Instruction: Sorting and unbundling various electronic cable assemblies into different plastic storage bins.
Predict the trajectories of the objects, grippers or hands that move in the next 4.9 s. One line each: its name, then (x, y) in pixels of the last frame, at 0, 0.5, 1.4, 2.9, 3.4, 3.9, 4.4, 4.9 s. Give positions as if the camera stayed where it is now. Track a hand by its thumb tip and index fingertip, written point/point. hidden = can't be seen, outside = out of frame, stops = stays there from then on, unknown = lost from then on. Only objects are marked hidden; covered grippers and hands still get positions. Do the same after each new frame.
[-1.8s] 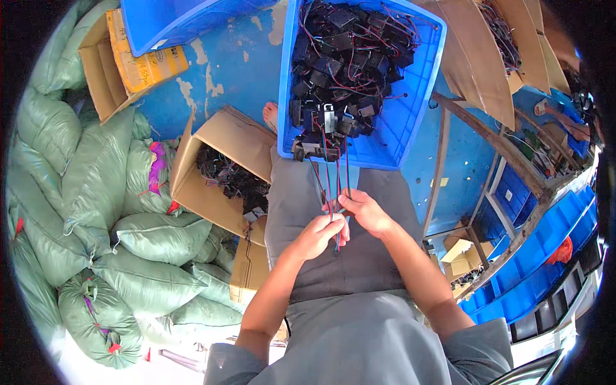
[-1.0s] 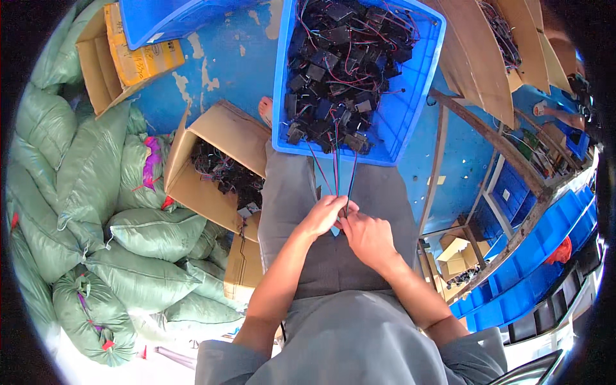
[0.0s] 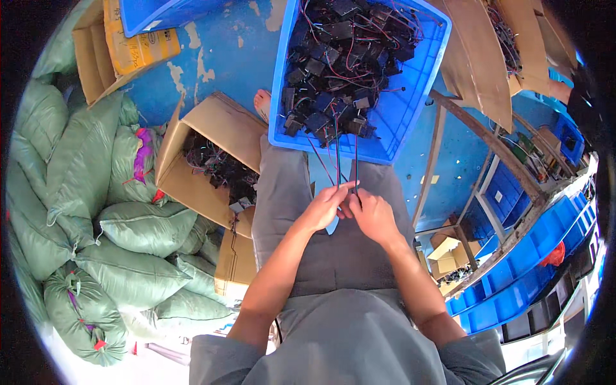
bunch of black modules with colored wires: (334, 142) (319, 146) (320, 124) (340, 130) (339, 129) (338, 128) (338, 128) (327, 129)
black module with red and dark wires: hidden hidden hidden hidden (366, 76) (370, 88) (387, 98) (367, 135)
left hand: (344, 188)/(356, 186) (335, 195)/(350, 187) (327, 204)/(356, 196) (344, 192)/(343, 212) (340, 195)/(335, 214) (336, 190)/(332, 210) (330, 188)/(329, 209) (340, 193)/(333, 202)
right hand: (355, 201)/(360, 206) (403, 203)/(405, 210) (404, 216)/(408, 223) (381, 138)/(389, 129) (405, 67)/(406, 69) (424, 114)/(428, 118) (422, 160)/(422, 168) (353, 188)/(351, 197)

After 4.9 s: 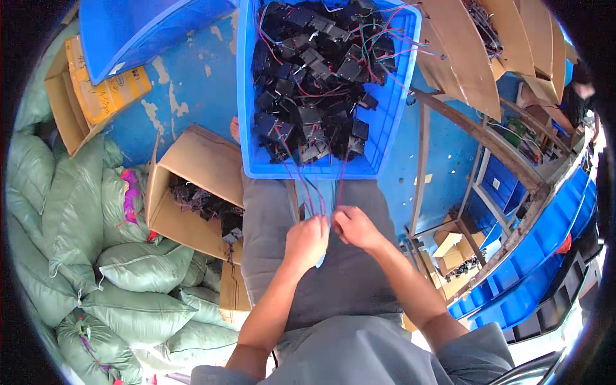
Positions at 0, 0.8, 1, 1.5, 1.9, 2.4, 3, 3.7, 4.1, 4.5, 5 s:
bunch of black modules with colored wires: (302, 156) (309, 151) (315, 151) (313, 152) (315, 150) (316, 144) (315, 143) (316, 142) (314, 143) (302, 146) (306, 149)
black module with red, green and black wires: hidden hidden hidden hidden hidden (349, 70) (349, 70) (357, 58) (373, 102) (360, 148) (362, 156)
left hand: (324, 221)/(318, 231) (335, 227)/(327, 224) (333, 228)/(325, 224) (306, 182)/(300, 188) (304, 172)/(313, 177) (320, 173)/(328, 178) (322, 175)/(325, 182) (329, 171)/(331, 178) (329, 170)/(331, 177) (316, 173)/(318, 180) (317, 174)/(319, 181)
right hand: (337, 214)/(336, 223) (321, 208)/(327, 209) (326, 205)/(332, 208) (324, 205)/(331, 210) (323, 207)/(330, 210) (347, 174)/(356, 173) (385, 85)/(392, 79) (389, 123)/(383, 140) (425, 168)/(420, 185) (397, 236)/(394, 251) (374, 250)/(374, 263)

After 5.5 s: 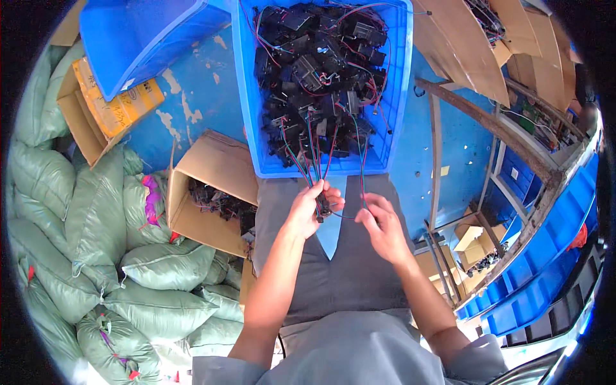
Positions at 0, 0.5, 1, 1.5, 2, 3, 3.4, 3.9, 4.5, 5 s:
bunch of black modules with colored wires: (309, 142) (311, 144) (314, 142) (325, 138) stops
black module with red, green and black wires: (358, 137) (344, 131) (339, 132) (348, 126) hidden hidden hidden hidden hidden hidden
left hand: (322, 181)/(328, 188) (324, 181)/(330, 187) (330, 178)/(336, 184) (337, 169)/(345, 174) (342, 168)/(351, 175) (341, 167)/(345, 184) (342, 171)/(346, 185) (339, 171)/(342, 181) (337, 170)/(340, 177) (339, 165)/(344, 171)
right hand: (367, 212)/(364, 219) (345, 217)/(339, 231) (345, 210)/(335, 221) (353, 196)/(350, 204) (341, 189)/(349, 189) (342, 195)/(344, 195) (340, 197)/(343, 193) (343, 199)/(351, 196) (347, 199)/(348, 197) (347, 193)/(347, 193)

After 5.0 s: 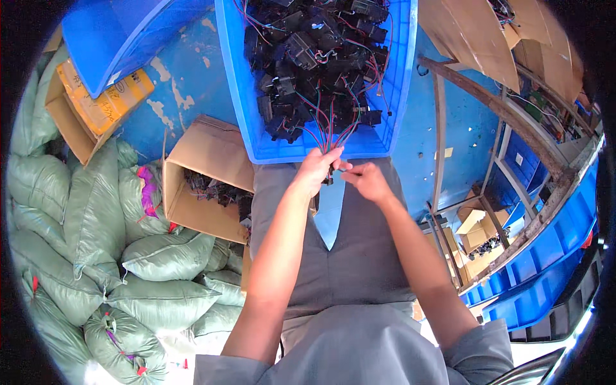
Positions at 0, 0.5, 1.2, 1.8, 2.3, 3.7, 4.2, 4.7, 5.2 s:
left hand: (338, 149)/(343, 156) (330, 161)/(327, 167) (303, 158)/(317, 157) (325, 147)/(335, 155) (330, 149)/(335, 162) (344, 151)/(351, 156) (342, 155)/(348, 164) stops
right hand: (347, 179)/(347, 178) (368, 168)/(369, 167) (304, 177)/(312, 176) (306, 152)/(306, 159) (337, 153)/(339, 156) (344, 161)/(338, 159) (343, 137)/(342, 133) (339, 151)/(337, 149) (338, 149)/(339, 151)

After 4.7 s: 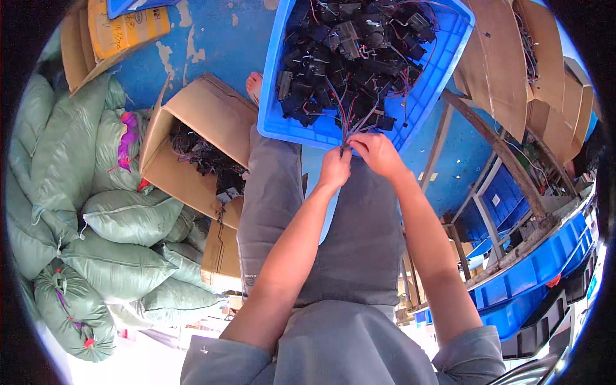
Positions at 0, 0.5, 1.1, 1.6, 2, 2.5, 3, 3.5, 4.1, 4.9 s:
bunch of black modules with colored wires: (345, 116) (347, 113) (349, 111) (352, 110) (355, 112) (354, 110) (357, 112) (359, 112) (362, 110) (350, 115)
left hand: (349, 148)/(350, 159) (352, 151)/(354, 159) (354, 151)/(352, 155) (350, 150)/(343, 150) (355, 150)/(353, 150) (359, 141)/(363, 148) (362, 144)/(361, 150) (371, 146)/(363, 156) (376, 134)/(373, 145) (363, 138)/(367, 150)
right hand: (356, 145)/(353, 142) (356, 143)/(355, 145) (359, 132)/(358, 140) (370, 143)/(370, 142) (371, 150)/(365, 146) (378, 138)/(382, 133) (378, 156)/(377, 159) (377, 157)/(376, 160) (380, 182)/(380, 182) (400, 198)/(396, 193)

